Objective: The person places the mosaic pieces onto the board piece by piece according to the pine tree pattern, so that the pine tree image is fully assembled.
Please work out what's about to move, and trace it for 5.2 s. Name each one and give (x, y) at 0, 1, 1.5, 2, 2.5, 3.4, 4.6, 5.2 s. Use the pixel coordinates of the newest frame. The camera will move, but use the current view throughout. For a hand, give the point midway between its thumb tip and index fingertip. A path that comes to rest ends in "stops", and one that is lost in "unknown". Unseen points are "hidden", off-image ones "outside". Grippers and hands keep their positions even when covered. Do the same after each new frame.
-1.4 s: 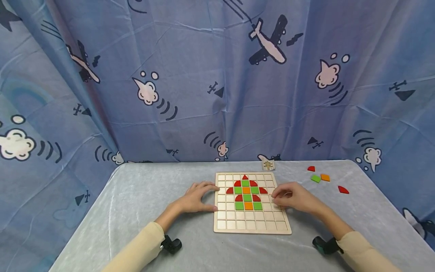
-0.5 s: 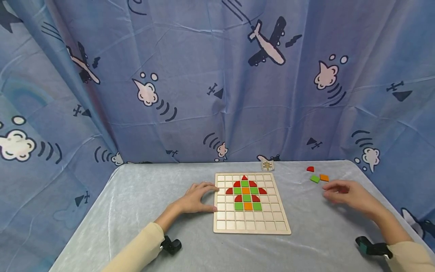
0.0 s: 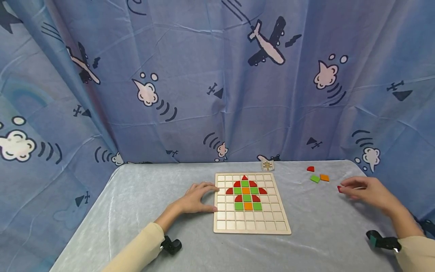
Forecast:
red quarter-circle mosaic piece: (341, 189) (342, 189) (339, 191) (325, 188) (304, 190) (276, 195) (245, 201) (233, 206)
right hand: (346, 188) (345, 190) (344, 190) (332, 188) (310, 190) (281, 196) (253, 197) (240, 203)

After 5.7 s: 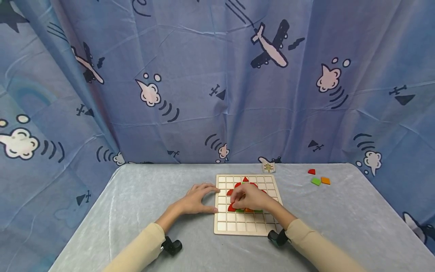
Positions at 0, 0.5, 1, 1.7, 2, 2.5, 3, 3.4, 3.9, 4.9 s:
right hand: (240, 205) (240, 206) (246, 204) (288, 190) (304, 185) (318, 174) (322, 168) (320, 169) (318, 170) (316, 172)

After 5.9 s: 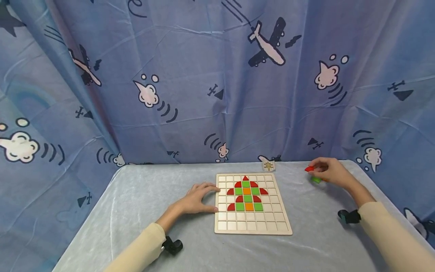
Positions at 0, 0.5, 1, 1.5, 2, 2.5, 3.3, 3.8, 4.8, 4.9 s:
red quarter-circle mosaic piece: (309, 169) (305, 173) (295, 181) (283, 190) (278, 195) (274, 197) (267, 203) stops
right hand: (317, 171) (310, 175) (301, 183) (290, 194) (283, 197) (276, 198) (272, 204) (272, 204) (273, 203) (275, 201)

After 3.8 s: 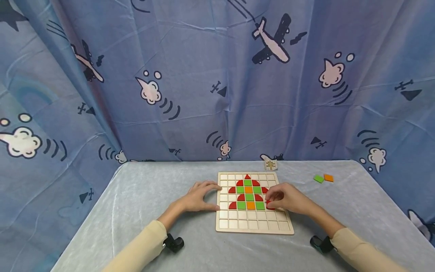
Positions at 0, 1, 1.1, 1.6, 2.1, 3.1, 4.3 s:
right hand: (273, 203) (275, 202) (277, 200) (299, 193) (320, 186) (324, 179) (324, 180)

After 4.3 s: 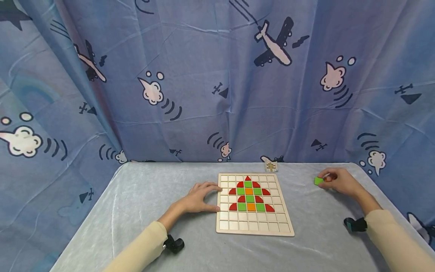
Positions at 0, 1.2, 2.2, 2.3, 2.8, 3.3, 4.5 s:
green square mosaic piece: (319, 181) (308, 183) (282, 206) (281, 208) (272, 214) (262, 217) (252, 216)
right hand: (324, 182) (314, 181) (291, 204) (289, 206) (279, 212) (269, 213) (260, 214)

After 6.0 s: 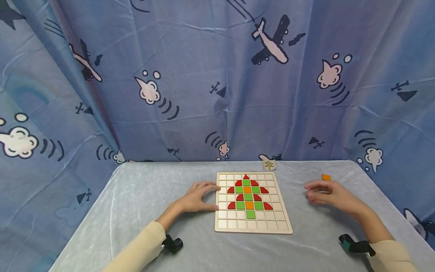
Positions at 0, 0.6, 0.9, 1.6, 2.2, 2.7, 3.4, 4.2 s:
orange square mosaic piece: (326, 178) (326, 178) (326, 178) (326, 177) (326, 178) (326, 177) (319, 177) (287, 195)
right hand: (313, 191) (333, 183) (334, 179) (333, 175) (330, 177) (331, 178) (325, 177) (294, 193)

